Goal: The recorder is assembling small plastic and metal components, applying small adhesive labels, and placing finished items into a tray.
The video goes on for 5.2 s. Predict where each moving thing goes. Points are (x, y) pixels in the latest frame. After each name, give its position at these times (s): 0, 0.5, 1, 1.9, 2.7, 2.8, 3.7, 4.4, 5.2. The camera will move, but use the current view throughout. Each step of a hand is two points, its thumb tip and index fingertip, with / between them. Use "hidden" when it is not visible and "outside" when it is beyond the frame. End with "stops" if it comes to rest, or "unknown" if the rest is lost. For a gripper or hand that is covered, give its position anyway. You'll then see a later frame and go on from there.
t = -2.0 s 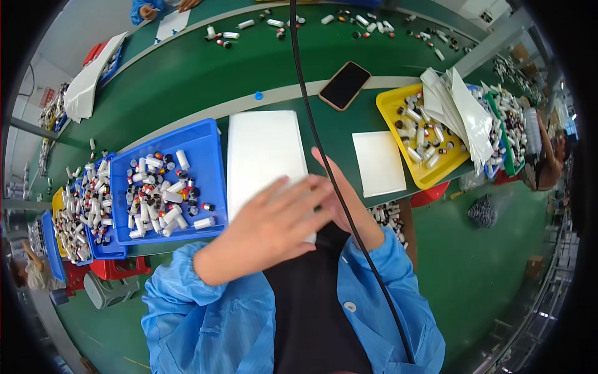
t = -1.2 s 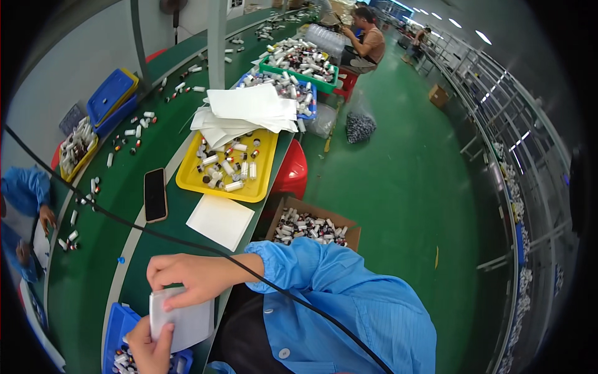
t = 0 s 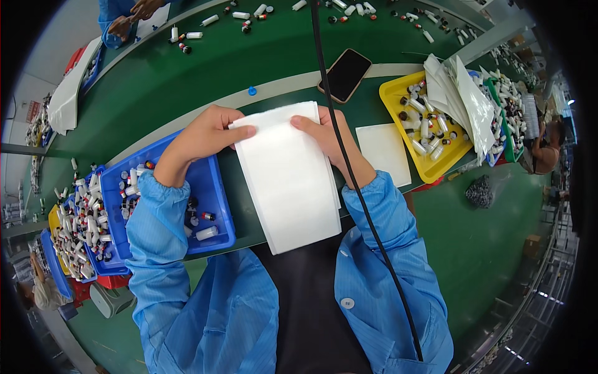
stack of white label sheets: (288, 178) (290, 184) (286, 182) (283, 190) (291, 179) (291, 178) (296, 177) stops
white cylinder with wired battery: hidden hidden hidden (234, 18) (234, 18) (234, 18) (217, 18) (243, 121) (143, 148)
small white adhesive label: hidden hidden hidden hidden hidden hidden (250, 124) (254, 81) (224, 85)
left hand: (255, 132)/(251, 135) (265, 142)/(258, 145) (268, 132)/(268, 124) (261, 135)/(264, 124) (229, 232)/(205, 166) (213, 214)/(202, 158) (219, 9)/(225, 20) (226, 106)/(250, 104) (140, 126)/(140, 94)
right hand: (295, 119)/(293, 117) (286, 130)/(290, 127) (286, 129)/(292, 128) (285, 131)/(288, 126) (264, 127)/(252, 114) (269, 130)/(258, 115) (257, 134)/(255, 124) (254, 118)/(260, 85) (226, 152)/(228, 92)

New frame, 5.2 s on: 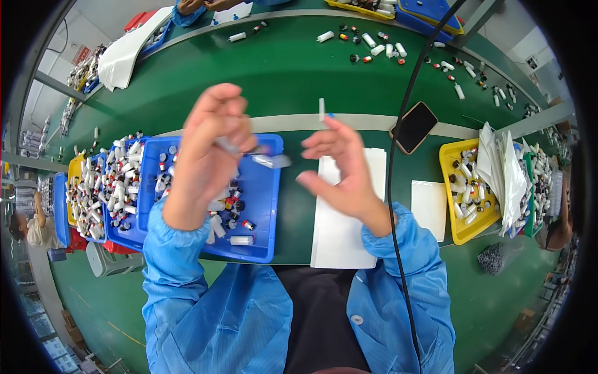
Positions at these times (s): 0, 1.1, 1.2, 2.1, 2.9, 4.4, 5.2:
white cylinder with wired battery: (227, 146) (278, 93) (281, 91) (310, 110) (312, 118) (213, 76) (213, 76)
white cylinder with wired battery: hidden hidden hidden hidden hidden (337, 32) (300, 97)
small white adhesive label: (321, 109) (340, 117) (342, 116) (317, 144) (318, 144) hidden hidden
small white adhesive label: hidden hidden hidden hidden hidden (336, 156) (341, 109)
left hand: (231, 122)/(237, 86) (305, 130)/(306, 104) (304, 130)/(306, 105) (316, 145)/(323, 124) (316, 147)/(323, 125) (333, 39)/(329, 46) (308, 125)/(322, 110)
right hand: (304, 174)/(324, 118) (324, 152)/(341, 124) (330, 147)/(346, 122) (327, 141)/(326, 136) (327, 145)/(329, 134) (340, 161)/(342, 153) (321, 149)/(344, 111)

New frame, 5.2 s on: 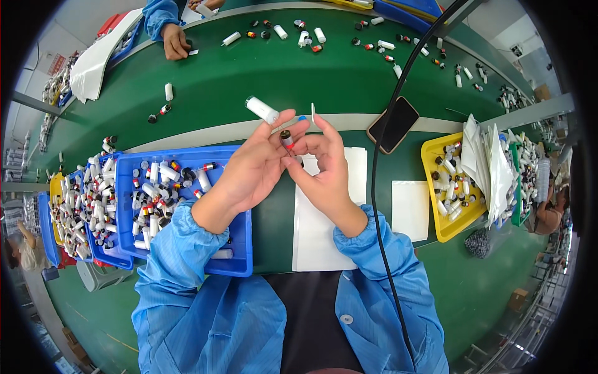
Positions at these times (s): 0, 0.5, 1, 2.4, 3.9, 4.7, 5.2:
white cylinder with wired battery: (263, 110) (258, 122) (271, 133) hidden (163, 104) stops
white cylinder with wired battery: (304, 38) (304, 38) (304, 38) (304, 38) (238, 120) (263, 108) (273, 131)
small white adhesive label: (313, 113) (312, 121) (291, 146) hidden hidden hidden hidden
small white adhesive label: hidden hidden hidden (318, 152) (307, 124) (308, 134) (295, 152)
left hand: (276, 135)/(292, 116) (284, 140)/(289, 121) (292, 148)/(299, 129) (255, 62)/(250, 46) (267, 136)/(286, 115) (284, 145)/(289, 119) (292, 152)/(299, 129)
right hand: (292, 158)/(316, 116) (304, 151)/(318, 122) (303, 144)/(299, 138) (324, 158)/(322, 149) (288, 167)/(308, 132) (301, 160)/(314, 135) (305, 153)/(303, 146)

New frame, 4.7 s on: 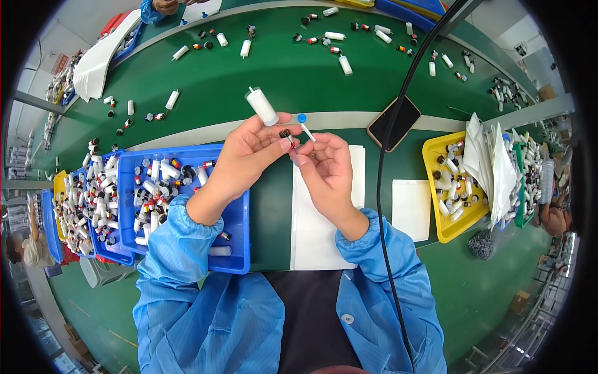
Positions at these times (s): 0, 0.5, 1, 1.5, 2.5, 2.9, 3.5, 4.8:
white cylinder with wired battery: (262, 107) (270, 130) (278, 138) (275, 172) (217, 120) (194, 99) stops
white cylinder with wired battery: (246, 49) (246, 49) (246, 49) (246, 49) (228, 32) (290, 144) (296, 138) (308, 161)
small white adhesive label: (308, 133) (294, 150) (296, 153) (301, 166) hidden hidden hidden hidden
small white adhesive label: hidden hidden hidden hidden (327, 149) (330, 149) (335, 130) (319, 109)
left hand: (284, 143)/(289, 117) (292, 150)/(299, 127) (295, 157)/(303, 132) (293, 167)/(306, 135) (215, 31)/(228, 33) (280, 117)/(292, 145) (287, 124)/(310, 135) (311, 175)/(318, 154)
right hand: (301, 159)/(314, 133) (305, 151)/(302, 144) (304, 151)/(303, 147) (304, 155)/(300, 129) (332, 156)/(330, 148) (336, 154)/(335, 148) (331, 143)/(336, 130) (300, 168)/(325, 118)

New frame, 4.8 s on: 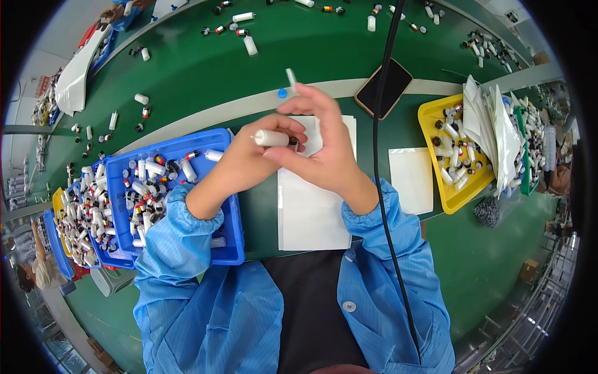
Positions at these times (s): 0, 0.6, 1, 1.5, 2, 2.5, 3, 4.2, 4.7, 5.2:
white cylinder with wired battery: (271, 138) (299, 99) (262, 79) (252, 88) (269, 95) (280, 97) (233, 67) (117, 112) stops
white cylinder with wired battery: (250, 45) (250, 45) (250, 45) (250, 45) (250, 45) (250, 45) (250, 45) (305, 136) (294, 131) (266, 117)
small white adhesive label: (292, 79) (334, 73) (300, 100) (310, 110) (288, 129) (290, 126) (220, 97) hidden hidden hidden
small white adhesive label: hidden hidden hidden hidden hidden hidden hidden (323, 120) (324, 95) (299, 101)
left hand: (294, 152)/(300, 129) (297, 146)/(307, 116) (280, 122)/(282, 95) (283, 122)/(285, 96) (288, 129)/(289, 101) (286, 129)/(291, 98) (209, 101)/(208, 77) (307, 118)/(315, 123) (298, 106)/(314, 118) (266, 110)/(278, 107)
right hand: (279, 147)/(299, 88) (309, 111)/(336, 78) (293, 132)/(302, 110) (312, 124)/(317, 107) (297, 125)/(297, 119) (298, 126)/(301, 113) (327, 111)/(322, 102) (326, 124)/(325, 117) (323, 123)/(329, 101) (289, 148)/(303, 109)

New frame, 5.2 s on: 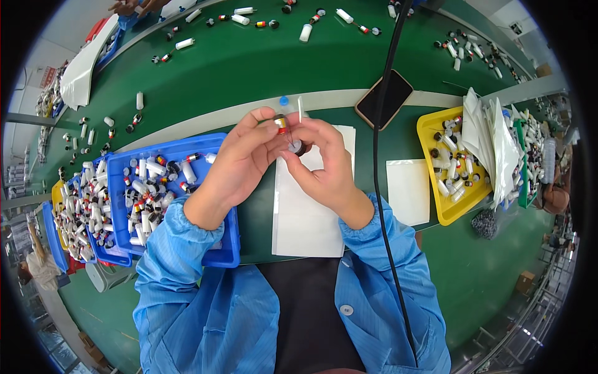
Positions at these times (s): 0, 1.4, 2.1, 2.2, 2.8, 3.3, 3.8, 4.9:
white cylinder with wired battery: (266, 125) (280, 113) (285, 148) (277, 103) (136, 109) stops
white cylinder with wired battery: (306, 33) (306, 33) (306, 33) (306, 33) (306, 33) (249, 30) (302, 145) (255, 110)
small white adhesive label: (300, 109) (284, 147) hidden hidden hidden hidden hidden hidden
small white adhesive label: hidden hidden hidden hidden hidden hidden (326, 131) (284, 116)
left hand: (266, 117)/(278, 115) (287, 149)/(301, 126) (273, 153)/(287, 123) (238, 119)/(246, 97) (234, 56)/(231, 46) (243, 30)/(242, 28) (302, 133)/(304, 143) (248, 99)/(279, 111)
right hand: (288, 155)/(303, 118) (296, 145)/(295, 141) (309, 131)/(307, 123) (331, 121)/(330, 117) (335, 132)/(330, 124) (334, 130)/(332, 127) (338, 132)/(338, 126) (286, 160)/(288, 125)

